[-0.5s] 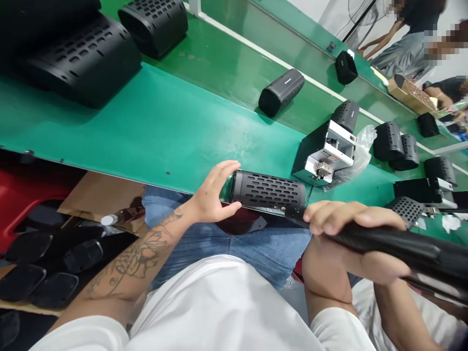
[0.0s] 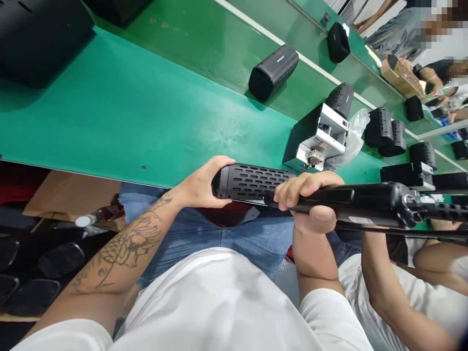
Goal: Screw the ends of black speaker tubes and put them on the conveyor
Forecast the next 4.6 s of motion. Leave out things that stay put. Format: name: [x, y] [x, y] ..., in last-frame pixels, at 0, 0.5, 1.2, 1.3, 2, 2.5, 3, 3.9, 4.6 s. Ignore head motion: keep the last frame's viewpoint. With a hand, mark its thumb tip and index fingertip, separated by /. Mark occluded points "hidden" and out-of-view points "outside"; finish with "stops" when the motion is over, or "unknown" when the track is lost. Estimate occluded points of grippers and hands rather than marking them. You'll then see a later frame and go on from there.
black perforated speaker tube: [256, 183] [254, 187] [259, 182] [257, 182] [263, 183] [257, 185] [253, 184] [239, 181] [254, 186]
black electric screwdriver: [344, 203] [330, 215] [377, 150] [376, 153] [406, 236] [390, 259] [366, 271] [288, 213] [407, 151]
left hand: [229, 200]/[235, 164] [229, 199]/[234, 164] [228, 198]/[231, 161] [228, 198]/[231, 161] [247, 200]/[252, 196] [234, 199]/[238, 201] [230, 205]/[234, 206] [233, 202]/[237, 168] [239, 226]/[240, 211]
right hand: [314, 220]/[303, 199] [304, 256]/[290, 213] [369, 138]/[357, 145] [372, 142]/[361, 147] unknown

